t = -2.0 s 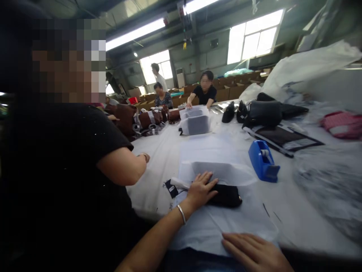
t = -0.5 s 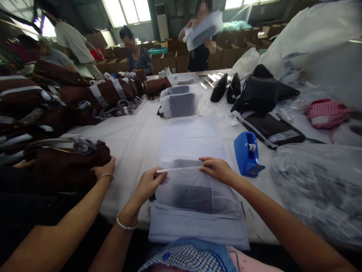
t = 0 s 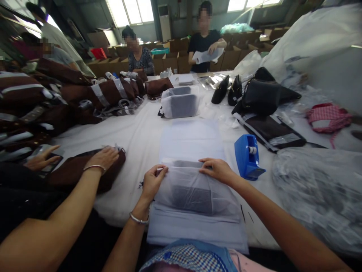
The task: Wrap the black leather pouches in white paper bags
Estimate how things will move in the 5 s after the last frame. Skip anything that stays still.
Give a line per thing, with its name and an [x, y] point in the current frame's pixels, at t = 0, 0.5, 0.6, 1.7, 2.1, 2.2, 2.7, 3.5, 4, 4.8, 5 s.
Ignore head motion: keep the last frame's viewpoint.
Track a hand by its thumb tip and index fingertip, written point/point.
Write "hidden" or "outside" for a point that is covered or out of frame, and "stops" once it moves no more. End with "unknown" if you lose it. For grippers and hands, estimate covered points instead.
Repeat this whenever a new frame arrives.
left hand: [167, 168]/[166, 167] [166, 166]/[165, 160] [176, 171]/[178, 165] [195, 182]/[199, 172] [196, 183]/[199, 172] [196, 183]/[199, 172] [195, 183]/[199, 172] [195, 183]/[198, 172] [194, 183]/[189, 166] [196, 187]/[197, 173] [196, 188]/[198, 174]
right hand: [201, 170]/[202, 172] [200, 170]/[202, 172] [200, 171]/[202, 172] [237, 185]/[234, 183] [238, 179]/[240, 168] [236, 176]/[238, 167] [233, 174]/[232, 166] [200, 191]/[202, 174] [214, 180]/[218, 166] [220, 184]/[220, 173] [248, 180]/[244, 172]

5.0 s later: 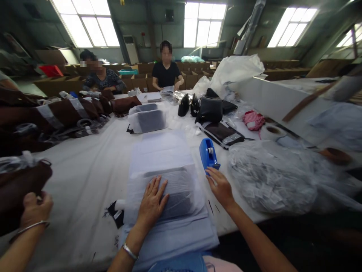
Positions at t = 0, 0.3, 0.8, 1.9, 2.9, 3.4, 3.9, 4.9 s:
piece of clear tape: hidden hidden [216, 164] [179, 177] [180, 168] stops
left hand: [167, 194]/[167, 180] [167, 194]/[166, 180] [167, 194]/[167, 180] [167, 194]/[167, 180] [167, 195]/[167, 180] [167, 196]/[166, 181] [167, 196]/[167, 181] [161, 191]/[159, 176]
right hand: [208, 175]/[205, 169] [214, 157]/[214, 160] [219, 164]/[218, 164] [183, 184]/[186, 185] [196, 150]/[197, 149] [213, 158]/[214, 159] [217, 172]/[217, 171] [218, 172]/[211, 172]

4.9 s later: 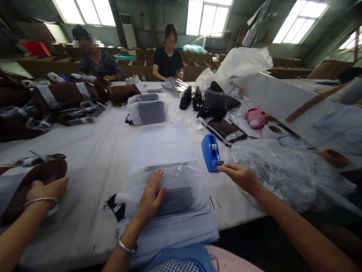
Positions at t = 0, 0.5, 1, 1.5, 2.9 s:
piece of clear tape: [218, 166] [156, 178] [148, 174] [159, 161] [162, 156]
left hand: [164, 187]/[162, 171] [140, 178]/[140, 167] [141, 179]/[140, 169] [143, 179]/[142, 169] [148, 179]/[144, 169]
right hand: [225, 171]/[217, 170] [158, 183]/[161, 181] [153, 176]/[154, 170] [159, 163]/[160, 164] [162, 159]/[161, 161]

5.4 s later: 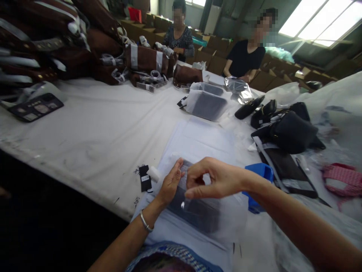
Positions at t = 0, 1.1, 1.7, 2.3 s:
piece of clear tape: [184, 203] [193, 171] [194, 173] hidden
left hand: [180, 170]/[181, 159] [180, 171]/[181, 159] [184, 172]/[184, 160] [207, 184]/[211, 171]
right hand: [190, 201]/[195, 199] [193, 167]/[200, 166] [204, 178]/[202, 166] [233, 204]/[235, 191]

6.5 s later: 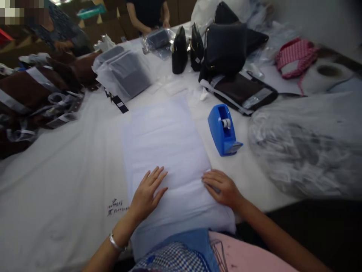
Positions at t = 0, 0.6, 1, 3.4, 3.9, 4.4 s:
black leather pouch with tag: [225, 48] [225, 48] [225, 48] [225, 48] [226, 47] [213, 39]
stack of white paper sheets: [170, 166] [173, 170] [173, 164] [178, 163] stops
left hand: [165, 188]/[168, 172] [172, 218]/[179, 203] [161, 211]/[175, 193] unknown
right hand: [208, 185]/[202, 182] [205, 219]/[196, 200] [207, 200]/[190, 190] [234, 68]/[231, 73] [228, 51]/[222, 57] [232, 50]/[229, 51]

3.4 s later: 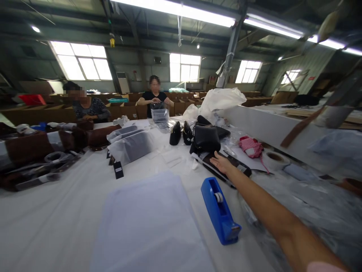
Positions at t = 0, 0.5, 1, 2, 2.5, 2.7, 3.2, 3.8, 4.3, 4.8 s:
black leather pouch with tag: [206, 139] [207, 138] [200, 141] [164, 264] outside outside outside outside outside outside
right hand: [214, 152]/[213, 154] [208, 140]/[205, 142] [212, 147]/[210, 147] [188, 258]/outside outside outside outside outside outside unknown

